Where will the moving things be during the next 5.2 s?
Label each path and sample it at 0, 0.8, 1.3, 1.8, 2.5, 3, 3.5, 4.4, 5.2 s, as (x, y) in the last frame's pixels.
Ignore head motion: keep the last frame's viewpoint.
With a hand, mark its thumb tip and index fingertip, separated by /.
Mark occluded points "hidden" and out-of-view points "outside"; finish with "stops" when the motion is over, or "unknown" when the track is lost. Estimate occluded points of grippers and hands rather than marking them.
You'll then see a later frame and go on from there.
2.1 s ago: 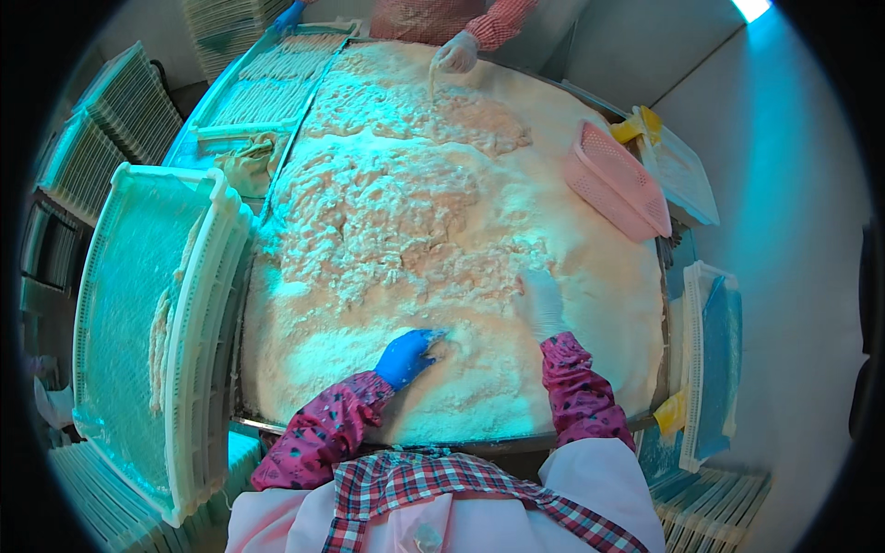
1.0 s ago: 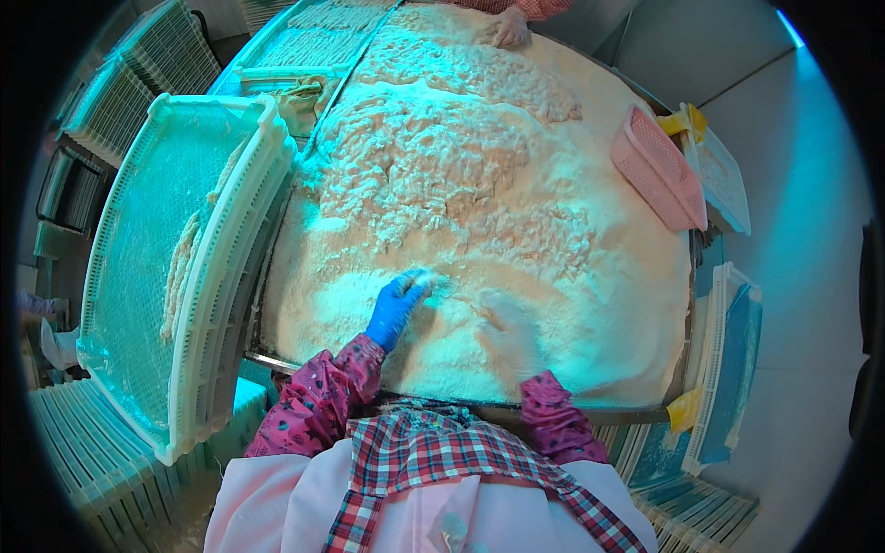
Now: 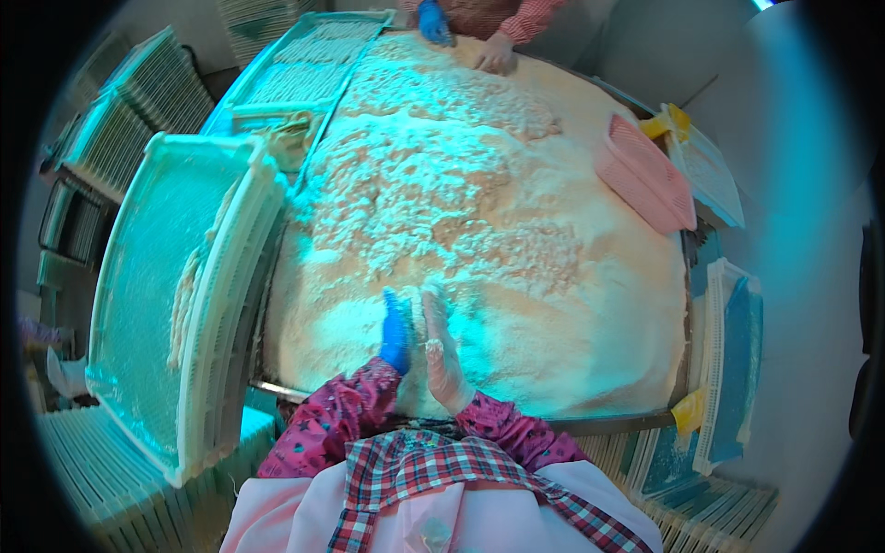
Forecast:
flour-coated strip: (418, 321) (345, 340) (148, 390) (173, 385) stops
flour-coated strip: hidden hidden hidden hidden (534, 283) (481, 342) (419, 331) (424, 329) (178, 286)
left hand: (385, 291)/(423, 288) (346, 308)/(378, 302) (137, 372)/(167, 362) (260, 310)/(265, 299) (450, 359)/(462, 323) (419, 317)/(416, 298) (389, 342)/(398, 324) (414, 330)/(423, 307) (160, 259)/(174, 253)
right hand: (434, 335)/(437, 293) (518, 253)/(519, 237) (534, 254)/(533, 242) (497, 330)/(494, 323) (524, 291)/(533, 284) (514, 331)/(517, 326) (475, 327)/(488, 297) (402, 356)/(425, 298) (515, 260)/(522, 252)

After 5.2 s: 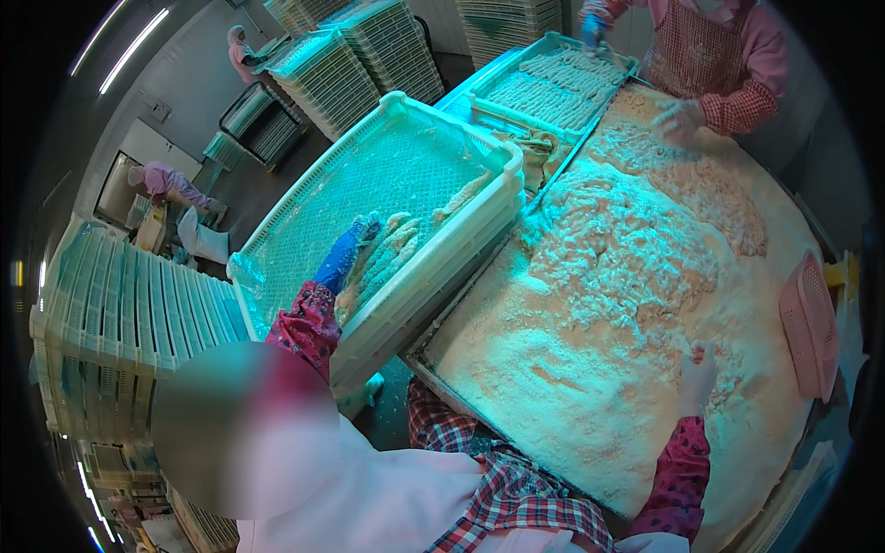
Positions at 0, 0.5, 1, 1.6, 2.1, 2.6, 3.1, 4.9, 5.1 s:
flour-coated strip: hidden hidden (606, 376) (596, 391) (581, 422) (568, 389) (443, 177) (455, 194) (455, 194)
flour-coated strip: hidden hidden hidden hidden hidden hidden hidden (577, 375) (605, 384)
left hand: (361, 221)/(375, 220) (509, 371)/(526, 324) (561, 360)/(571, 344) (563, 384)/(575, 380) (596, 404)/(610, 392) (574, 362)/(588, 363) (431, 161)/(437, 167) (556, 378)/(572, 356) (574, 405)/(600, 372)
right hand: (686, 356)/(694, 350) (622, 428)/(645, 402) (640, 415)/(653, 401) (627, 423)/(635, 409) (598, 405)/(611, 373) (657, 358)/(667, 344) (652, 347)/(657, 335) (660, 407)/(678, 388) (605, 426)/(627, 395)

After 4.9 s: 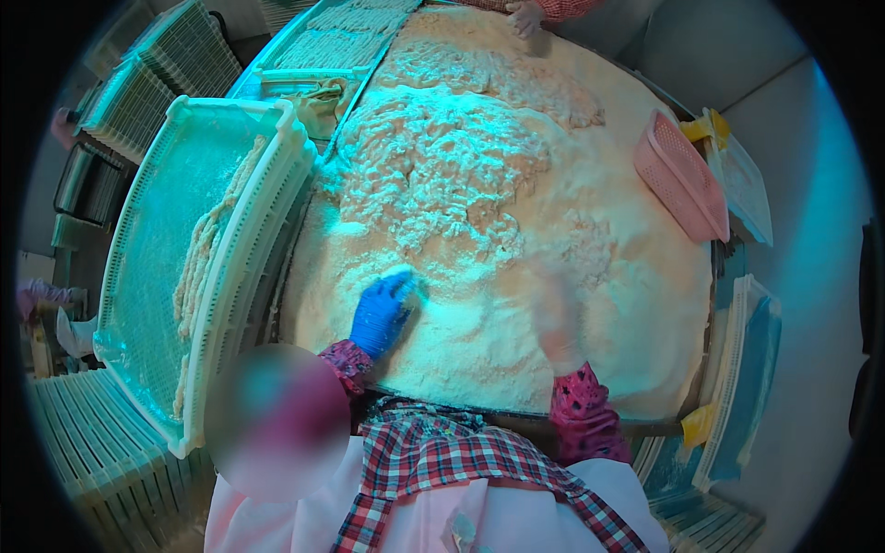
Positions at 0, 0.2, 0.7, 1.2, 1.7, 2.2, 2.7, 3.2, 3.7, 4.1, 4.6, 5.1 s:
flour-coated strip: (431, 300) (463, 297) (480, 296) (428, 298) (179, 270) (180, 264) (180, 264) (180, 264) (180, 264) (180, 264) hidden hidden
flour-coated strip: hidden hidden hidden hidden hidden (452, 292) (448, 302) (424, 299) (439, 319) (418, 330) (188, 313) (177, 340)
left hand: (412, 311)/(417, 284) (442, 330)/(451, 288) (472, 310)/(478, 295) (405, 273)/(430, 265) (160, 233)/(174, 225) (346, 286)/(347, 254) (409, 284)/(419, 281) (402, 280)/(423, 262) (412, 337)/(407, 298) (409, 297)/(432, 296) (160, 303)/(178, 285) (170, 327)/(167, 300)
right hand: (531, 298)/(542, 273) (484, 337)/(491, 300) (507, 304)/(517, 276) (490, 257)/(501, 232) (524, 224)/(528, 214) (468, 315)/(467, 292) (494, 330)/(496, 312) (432, 340)/(430, 312) (419, 318)/(423, 275) (499, 300)/(526, 269) (601, 268)/(608, 266) (525, 334)/(530, 311)

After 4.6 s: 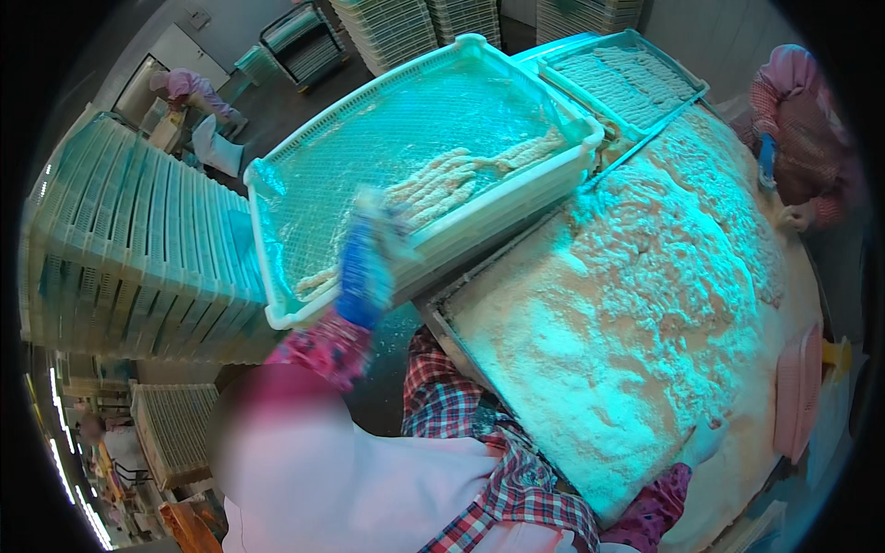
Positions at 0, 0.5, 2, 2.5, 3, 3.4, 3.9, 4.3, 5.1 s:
flour-coated strip: (383, 235) (351, 248) (325, 263) (325, 263) (325, 263) (325, 263) (325, 263) hidden hidden
flour-coated strip: hidden hidden (612, 390) (583, 356) (548, 354) (552, 354) (582, 292) (374, 194) (368, 199)
left hand: (368, 209)/(392, 205) (361, 236)/(369, 209) (568, 385)/(590, 371) (583, 336)/(589, 348) (545, 333)/(554, 329) (547, 326)/(555, 326) (565, 257)/(580, 261) (374, 148)/(381, 157) (396, 169)/(406, 155)
right hand: (706, 417)/(711, 418) (632, 436)/(646, 420) (629, 423)/(643, 412) (611, 421)/(624, 409) (609, 421)/(616, 416) (613, 427)/(626, 418) (598, 401)/(609, 386) (608, 403)/(617, 387) (620, 405)/(623, 392)

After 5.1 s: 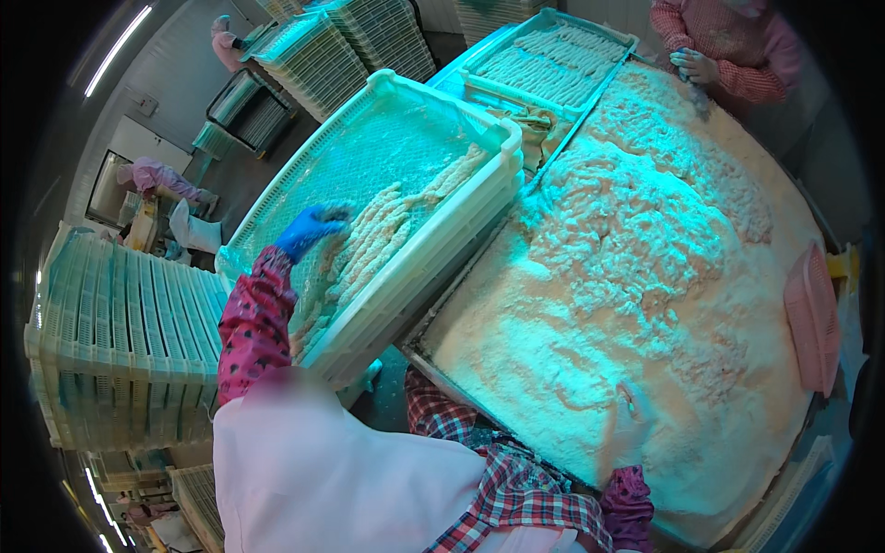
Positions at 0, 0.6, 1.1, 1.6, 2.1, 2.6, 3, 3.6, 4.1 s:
flour-coated strip: (324, 263) (350, 260) (371, 248) (371, 248) hidden hidden hidden hidden hidden
flour-coated strip: hidden hidden hidden (595, 377) (611, 359) (590, 381) (578, 374) (584, 405) (558, 357)
left hand: (344, 226)/(352, 208) (354, 266)/(356, 237) (572, 409)/(594, 387) (509, 320)/(523, 301) (556, 321)/(566, 321) (532, 369)/(546, 377) (565, 356)/(571, 342) (560, 364)/(590, 340) (566, 341)/(569, 348)
right hand: (623, 397)/(624, 382) (552, 334)/(559, 320) (675, 422)/(679, 412) (601, 399)/(601, 389) (633, 402)/(643, 386) (611, 408)/(618, 393) (604, 405)/(608, 395) (583, 395)/(597, 363) (608, 405)/(639, 386)

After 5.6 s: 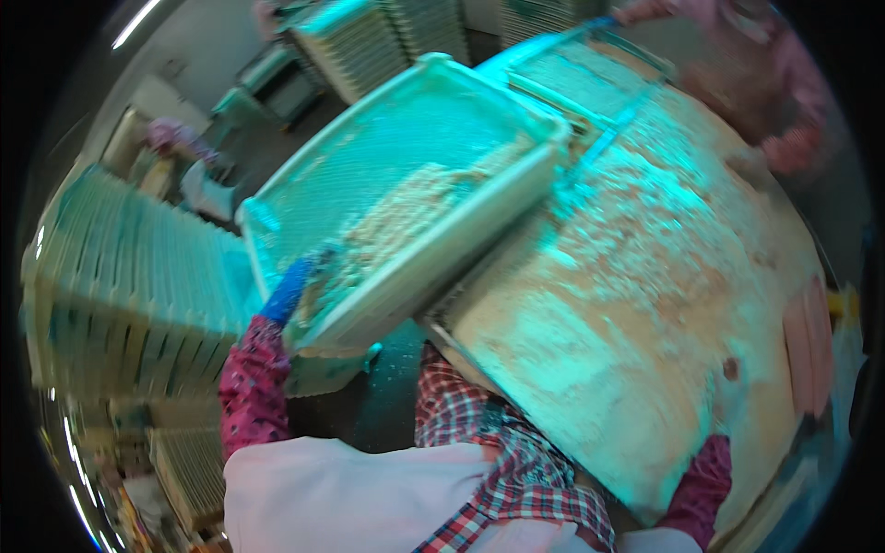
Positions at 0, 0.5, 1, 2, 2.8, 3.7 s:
flour-coated strip: hidden (623, 387) (608, 378) (603, 369) (576, 337) (585, 380)
left hand: (308, 258)/(322, 251) (587, 395)/(607, 367) (580, 373)/(598, 371) (579, 351)/(601, 347) (574, 337)/(581, 329) (590, 350)/(608, 353)
right hand: (709, 366)/(714, 361) (641, 393)/(647, 383) (708, 370)/(719, 365) (613, 403)/(628, 390) (616, 390)/(623, 374) (634, 401)/(639, 386)

